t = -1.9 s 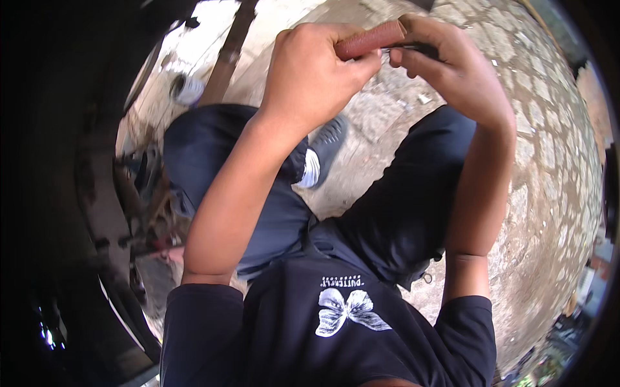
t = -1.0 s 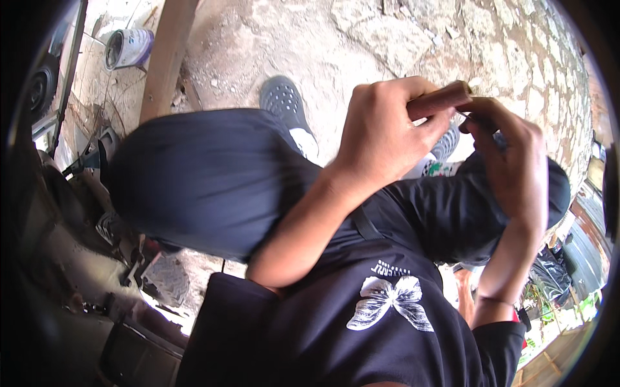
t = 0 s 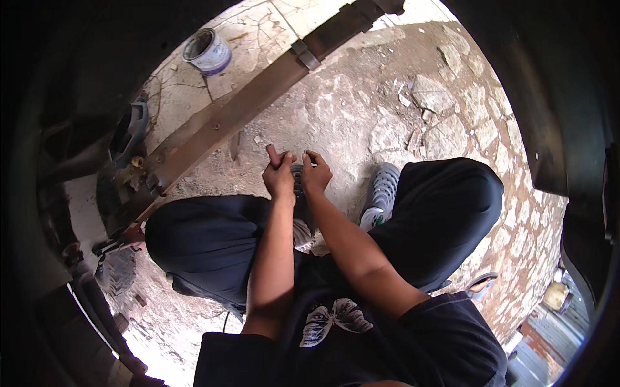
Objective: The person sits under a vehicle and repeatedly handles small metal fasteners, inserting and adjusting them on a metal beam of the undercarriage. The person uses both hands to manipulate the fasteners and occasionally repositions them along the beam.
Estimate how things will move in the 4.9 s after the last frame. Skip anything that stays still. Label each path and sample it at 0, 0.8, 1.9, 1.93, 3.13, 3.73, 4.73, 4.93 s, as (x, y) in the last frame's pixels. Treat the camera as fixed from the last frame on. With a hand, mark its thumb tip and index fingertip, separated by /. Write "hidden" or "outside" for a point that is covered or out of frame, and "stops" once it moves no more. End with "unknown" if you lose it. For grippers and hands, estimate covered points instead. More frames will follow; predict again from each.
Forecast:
reddish-brown folded sandpaper: (274, 156) (312, 152) (340, 98) (342, 96) (348, 108) (339, 109) (312, 113) (300, 117)
left hand: (289, 153)/(288, 152) (301, 145)/(321, 143) (329, 105)/(340, 93) (331, 104)/(340, 94) (330, 92)/(337, 93) (328, 98)/(322, 87) (300, 112)/(299, 99) (288, 113)/(285, 98)
right hand: (304, 154)/(308, 152) (316, 143)/(318, 141) (348, 99)/(343, 86) (348, 100)/(343, 87) (350, 104)/(357, 94) (339, 106)/(344, 96) (324, 113)/(326, 106) (311, 121)/(313, 112)

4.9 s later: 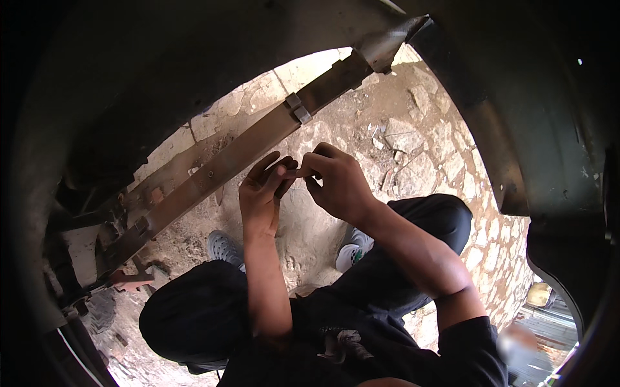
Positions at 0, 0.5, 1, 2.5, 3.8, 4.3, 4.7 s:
reddish-brown folded sandpaper: (294, 173) (289, 190) (305, 184) hidden hidden hidden hidden
left hand: (284, 169)/(278, 154) (275, 199)/(275, 186) (285, 195)/(280, 188) (235, 200)/(240, 190) (210, 170)/(209, 166) (209, 170)/(206, 166) (216, 173)/(215, 169)
right hand: (306, 178)/(309, 170) (298, 198)/(293, 181) (305, 187)/(300, 176) (247, 142)/(251, 137) (238, 161)/(239, 159) (236, 169)/(239, 160) (241, 170)/(233, 163)

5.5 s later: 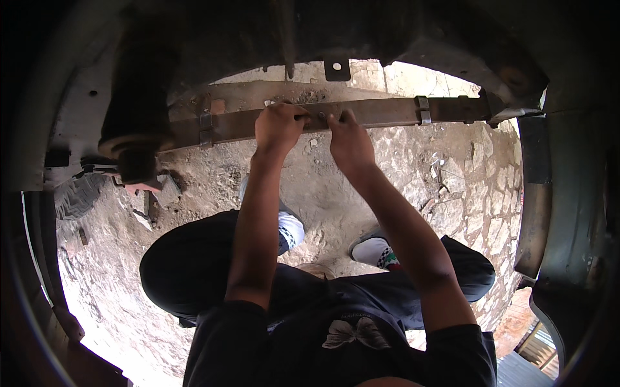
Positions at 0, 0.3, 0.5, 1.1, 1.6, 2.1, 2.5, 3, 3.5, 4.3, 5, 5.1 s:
reddish-brown folded sandpaper: hidden hidden hidden hidden (312, 95) (314, 110) hidden hidden hidden hidden hidden hidden
left hand: (308, 119)/(307, 115) (308, 117)/(306, 114) (315, 121)/(312, 117) (309, 115)/(305, 103) (327, 96)/(315, 81) (310, 118)/(306, 107) (294, 109)/(292, 102) (301, 105)/(300, 96) (305, 115)/(306, 103) (304, 103)/(290, 100) (273, 153)/(270, 131) (269, 167)/(266, 139)
right hand: (333, 128)/(333, 118) (334, 126)/(333, 123) (335, 110)/(336, 108) (332, 133)/(332, 126) (334, 122)/(330, 119) (331, 108)/(329, 104) (331, 109)/(332, 110) (330, 105)/(333, 104) (328, 121)/(329, 117) (327, 108)/(327, 106) (333, 109)/(328, 106) (325, 112)/(320, 110)

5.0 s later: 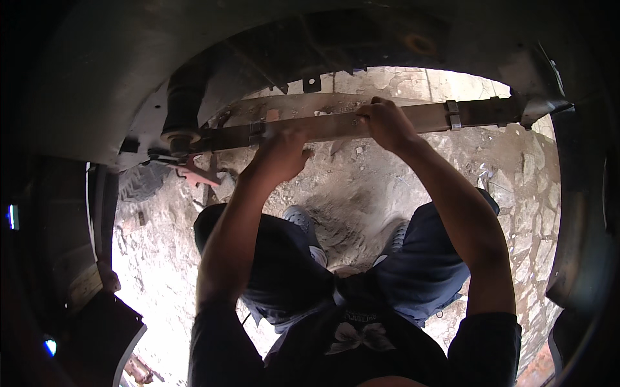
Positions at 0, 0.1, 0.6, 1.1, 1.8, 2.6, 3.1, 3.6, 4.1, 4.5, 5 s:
reddish-brown folded sandpaper: hidden hidden hidden hidden hidden hidden hidden (323, 133) (328, 148) (299, 140) (311, 123)
left hand: (309, 156)/(308, 138) (305, 168)/(303, 145) (311, 167)/(305, 150) (317, 161)/(311, 148) (292, 130)/(294, 121) (289, 137)/(296, 124) (301, 134)/(306, 129) (317, 140)/(319, 140) (323, 146)/(329, 145) (307, 141)/(303, 136) (314, 131)/(317, 126)
right hand: (365, 118)/(361, 116) (358, 121)/(354, 120) (332, 126)/(334, 125) (331, 135)/(333, 137) (331, 130)/(331, 129) (328, 132)/(327, 130) (331, 113)/(333, 113) (328, 132)/(326, 133) (335, 149)/(335, 148) (338, 158)/(337, 151) (338, 150)/(342, 133)

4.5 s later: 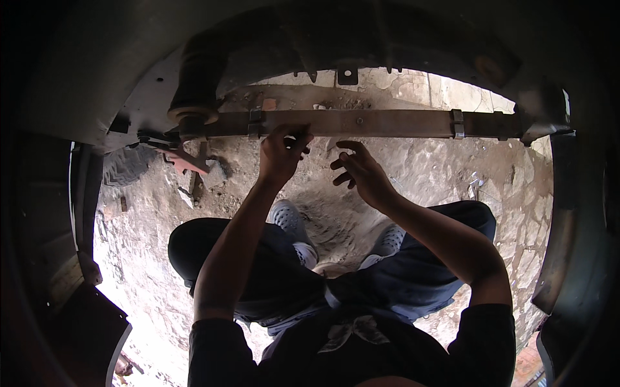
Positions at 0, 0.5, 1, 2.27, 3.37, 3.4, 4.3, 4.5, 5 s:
reddish-brown folded sandpaper: (301, 132) (313, 116) hidden hidden hidden hidden hidden hidden hidden
left hand: (310, 134)/(305, 128) (315, 124)/(318, 119) (318, 109)/(315, 109) (328, 117)/(324, 117) (334, 121)/(331, 122) (334, 120)/(331, 120) (339, 130)/(338, 127) (338, 120)/(338, 116) (342, 132)/(341, 126)
right hand: (341, 155)/(339, 147) (344, 146)/(348, 129) (363, 137)/(365, 117) (386, 112)/(381, 101) (412, 114)/(404, 98) (412, 114)/(404, 98) (404, 126)/(393, 98) (413, 125)/(397, 104) (429, 108)/(407, 91)

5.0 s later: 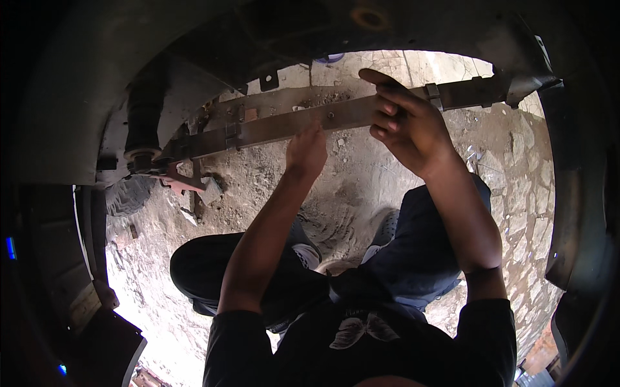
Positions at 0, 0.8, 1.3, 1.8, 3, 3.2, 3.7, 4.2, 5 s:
reddish-brown folded sandpaper: hidden hidden hidden hidden hidden hidden (301, 163) (325, 169) (326, 174)
left hand: (317, 129)/(316, 123) (318, 121)/(317, 123) (323, 121)/(321, 116) (321, 115)/(321, 111) (324, 115)/(324, 113) (321, 114)/(322, 112) (301, 167)/(303, 157) (322, 167)/(326, 154) (318, 174)/(318, 154)
right hand: (383, 87)/(360, 76) (361, 72)/(336, 65) (372, 65)/(348, 56) (380, 63)/(362, 55) (395, 74)/(367, 63) (395, 74)/(368, 64) (357, 130)/(349, 123) (329, 162)/(328, 151) (333, 158)/(331, 151)

